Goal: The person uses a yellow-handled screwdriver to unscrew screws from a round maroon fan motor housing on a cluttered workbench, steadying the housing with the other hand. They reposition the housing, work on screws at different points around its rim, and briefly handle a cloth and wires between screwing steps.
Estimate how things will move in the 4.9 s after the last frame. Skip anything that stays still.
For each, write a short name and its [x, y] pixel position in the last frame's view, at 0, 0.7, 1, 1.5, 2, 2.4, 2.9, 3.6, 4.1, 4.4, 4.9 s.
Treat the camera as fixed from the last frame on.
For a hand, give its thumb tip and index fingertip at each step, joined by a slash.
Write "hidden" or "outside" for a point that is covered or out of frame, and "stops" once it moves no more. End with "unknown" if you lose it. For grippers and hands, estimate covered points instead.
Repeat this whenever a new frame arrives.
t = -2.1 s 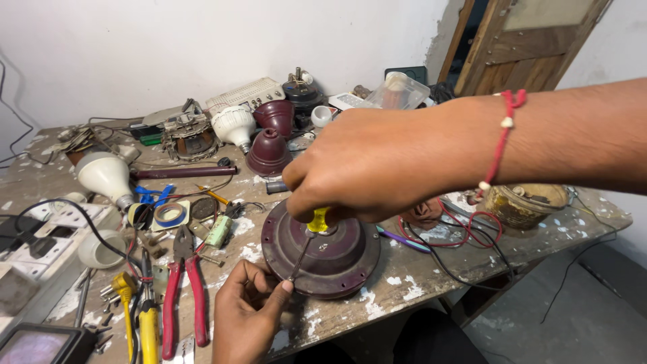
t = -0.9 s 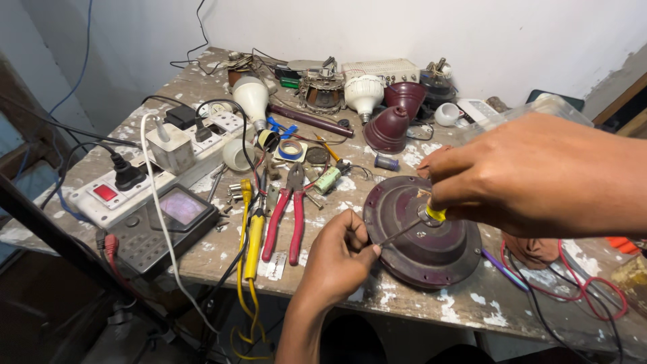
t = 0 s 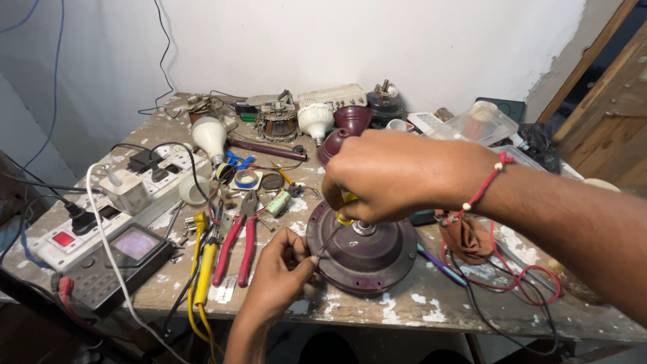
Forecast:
yellow-handled screwdriver: [346, 217] [396, 150] [404, 159] [349, 211] [351, 213] [352, 213] [355, 213] [371, 207] [376, 212] [382, 216] [387, 215]
round maroon fan motor housing: [361, 243] [364, 240] [365, 240] [364, 240] [370, 240] [385, 242] [371, 242] [368, 241] [363, 241] [358, 245] [358, 245]
left hand: [316, 260]/[301, 255] [314, 253]/[308, 245] [303, 246]/[295, 244] [331, 232]/[314, 210] [331, 211]/[311, 215] [389, 229]/[353, 210] [327, 219]/[316, 227] [319, 224]/[303, 220] [308, 238]/[297, 223] [261, 233]/[250, 225] [226, 226]/[208, 220]
right hand: [352, 213]/[340, 206] [413, 158]/[407, 141] [424, 164]/[421, 153] [386, 209]/[378, 198] [399, 214]/[397, 198] [402, 215]/[397, 203] [397, 216]/[395, 203] [393, 210]/[393, 195] [385, 216]/[383, 199] [381, 223]/[381, 201] [371, 221]/[375, 209]

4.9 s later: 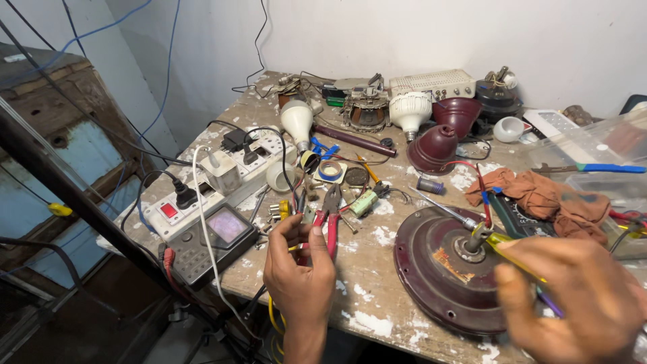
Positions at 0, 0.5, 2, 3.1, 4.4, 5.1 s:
pale green capacitor with wires: [364, 202] [364, 202] [364, 202] [401, 150] hidden [373, 174]
small metal screw: hidden hidden hidden hidden [348, 197] [423, 137]
left hand: [316, 228]/[299, 218] [263, 229]/[248, 223] [284, 228]/[271, 223] [301, 229]/[288, 222] [318, 231]/[300, 221] [319, 234]/[304, 219]
right hand: [502, 261]/[512, 250] [389, 254]/[373, 229] [369, 173]/[366, 170] [406, 165]/[408, 148] [358, 204]/[357, 194] [428, 143]/[425, 131]

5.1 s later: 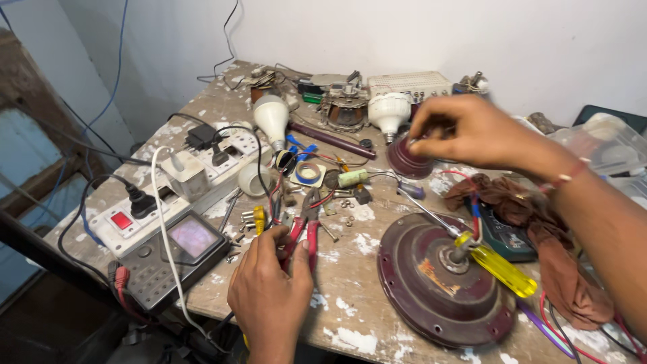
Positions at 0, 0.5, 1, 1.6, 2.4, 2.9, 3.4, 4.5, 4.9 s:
rust-brown cloth: [546, 243] [546, 243] [546, 243] [546, 243] [546, 243] [546, 243] [634, 216] outside outside
small metal screw: [410, 144] [533, 210] [556, 236] [526, 258] [514, 288] [489, 273] [570, 249] [616, 181] [617, 183]
left hand: [300, 247]/[282, 230] [326, 254]/[309, 244] [437, 246]/[425, 232] [432, 242]/[426, 235] [505, 300]/[515, 288] [480, 279]/[479, 269] [566, 260]/[555, 246] [620, 180]/[625, 187] [616, 186]/[616, 183]
right hand: [416, 149]/[412, 137] [538, 219]/[546, 203] [546, 242]/[564, 232] [514, 264]/[541, 253] [506, 300]/[521, 280] [585, 196]/[589, 188] [569, 202]/[566, 202] outside outside

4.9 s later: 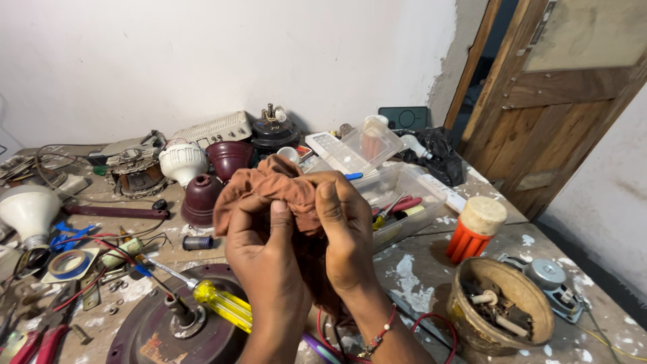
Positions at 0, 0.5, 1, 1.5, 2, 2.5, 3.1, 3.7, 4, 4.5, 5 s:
rust-brown cloth: [275, 194] [254, 201] [256, 199] [275, 194] [284, 193] [378, 187] [331, 253] [335, 247] [450, 105] [423, 227] [413, 267]
small metal screw: [283, 196] [273, 201] [261, 206] [279, 206] [268, 207] [257, 209] [239, 210] [240, 210] [248, 209] [275, 208] [287, 210]
left hand: [279, 201]/[279, 197] [273, 214]/[266, 210] [256, 213]/[255, 206] [280, 214]/[277, 210] [272, 210]/[269, 205] [253, 216]/[250, 210] [227, 215]/[242, 217] [228, 213]/[241, 215] [240, 211]/[251, 216] [265, 210]/[275, 216] [285, 210]/[291, 214]
right hand: [319, 187]/[301, 189] [303, 192]/[281, 192] [296, 196]/[278, 187] [289, 207]/[287, 200] [289, 204]/[286, 195] [408, 169]/[400, 178] [336, 210]/[336, 193] [337, 236]/[334, 210] [466, 106]/[492, 72] [437, 237]/[434, 216] [403, 263]/[404, 237]

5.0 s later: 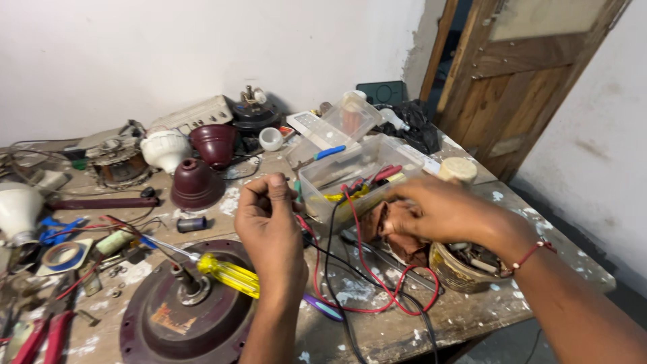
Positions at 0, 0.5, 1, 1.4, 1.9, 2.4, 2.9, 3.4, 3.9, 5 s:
rust-brown cloth: [397, 231] [414, 226] stops
small metal screw: [279, 178] [291, 179] [311, 186] [322, 199] [321, 201] [218, 305] outside outside outside outside
left hand: [276, 179]/[282, 182] [285, 184]/[288, 190] [305, 191]/[312, 192] [321, 204]/[309, 195] [70, 358]/[42, 343] [102, 350]/[81, 329] outside/[95, 322] outside/[106, 340] outside/[107, 349] [151, 363]/[121, 339]
right hand: [388, 221]/[388, 199] [298, 184]/[292, 171] [322, 194]/[315, 179] [331, 203]/[316, 189] [333, 203]/[323, 193] [233, 312]/[222, 301] outside outside outside outside

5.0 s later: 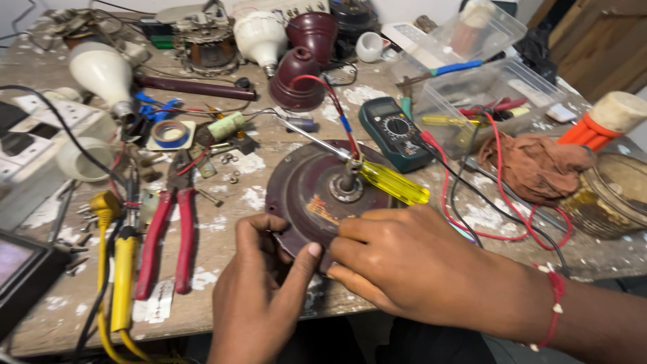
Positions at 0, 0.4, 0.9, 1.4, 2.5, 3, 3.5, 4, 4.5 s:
yellow-handled screwdriver: [370, 171] [370, 171] [370, 171] [370, 171] [499, 203] [432, 204] [415, 208] [385, 239] [361, 217]
right hand: [337, 279]/[348, 261] [349, 276]/[347, 261] [340, 278]/[348, 259] [336, 278]/[358, 256] outside/[602, 120] [525, 130]/[487, 126] [489, 137]/[453, 124] [423, 233]/[408, 111] [384, 190]/[324, 79]

